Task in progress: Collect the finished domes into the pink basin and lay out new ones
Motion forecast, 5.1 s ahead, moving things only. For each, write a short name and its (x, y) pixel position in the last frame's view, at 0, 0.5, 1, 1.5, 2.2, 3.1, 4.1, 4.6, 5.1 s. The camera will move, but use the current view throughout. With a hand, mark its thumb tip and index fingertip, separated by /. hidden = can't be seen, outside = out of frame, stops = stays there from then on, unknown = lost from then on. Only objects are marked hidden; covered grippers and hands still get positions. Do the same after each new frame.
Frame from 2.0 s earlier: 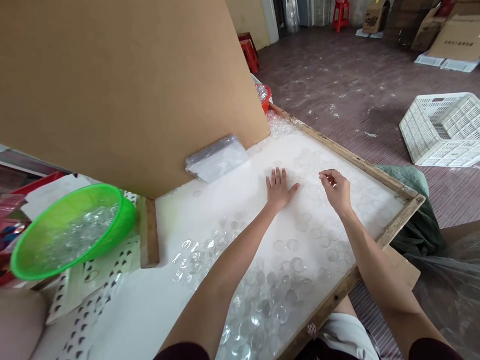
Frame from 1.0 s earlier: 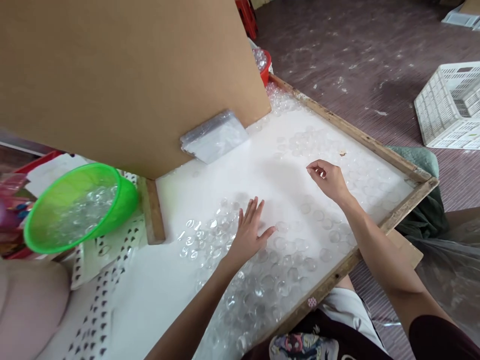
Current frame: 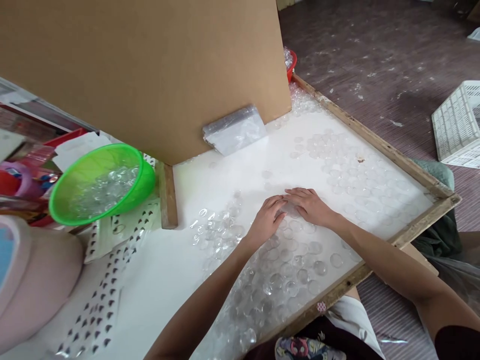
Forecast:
bunch of clear domes: (289, 208) (286, 204) (290, 196) hidden hidden hidden (289, 206) (287, 205) (265, 200)
left hand: (285, 212)/(289, 204) (280, 186)/(280, 175) (285, 191)/(288, 181) (298, 188)/(298, 193) (263, 189)/(266, 179) (279, 180)/(284, 175) (286, 206)/(291, 205) (282, 204)/(288, 199) (274, 199)/(273, 186)
right hand: (298, 206)/(281, 198) (307, 189)/(299, 184) (304, 198)/(302, 195) (311, 191)/(304, 187) (307, 194)/(303, 192) (311, 187)/(309, 187) (295, 210)/(290, 210) (297, 205)/(294, 206) (305, 195)/(301, 197)

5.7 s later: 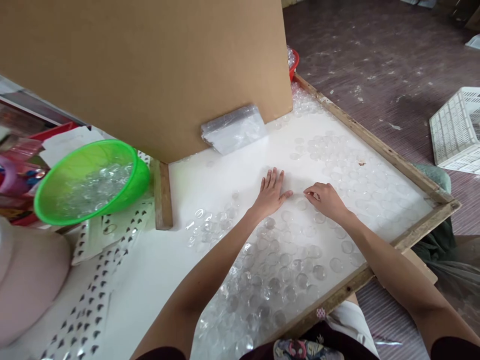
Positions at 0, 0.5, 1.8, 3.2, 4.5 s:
bunch of clear domes: (273, 192) (291, 184) (314, 152) (314, 152) hidden
bunch of clear domes: hidden hidden (307, 211) (306, 214) (276, 237)
left hand: (292, 191)/(284, 172) (314, 189)/(302, 166) (321, 208)/(325, 203) (330, 222)/(323, 194) (303, 239)/(286, 210)
right hand: (308, 194)/(304, 197) (320, 181)/(317, 184) (329, 177)/(324, 179) (329, 177)/(325, 179) (318, 194)/(316, 193)

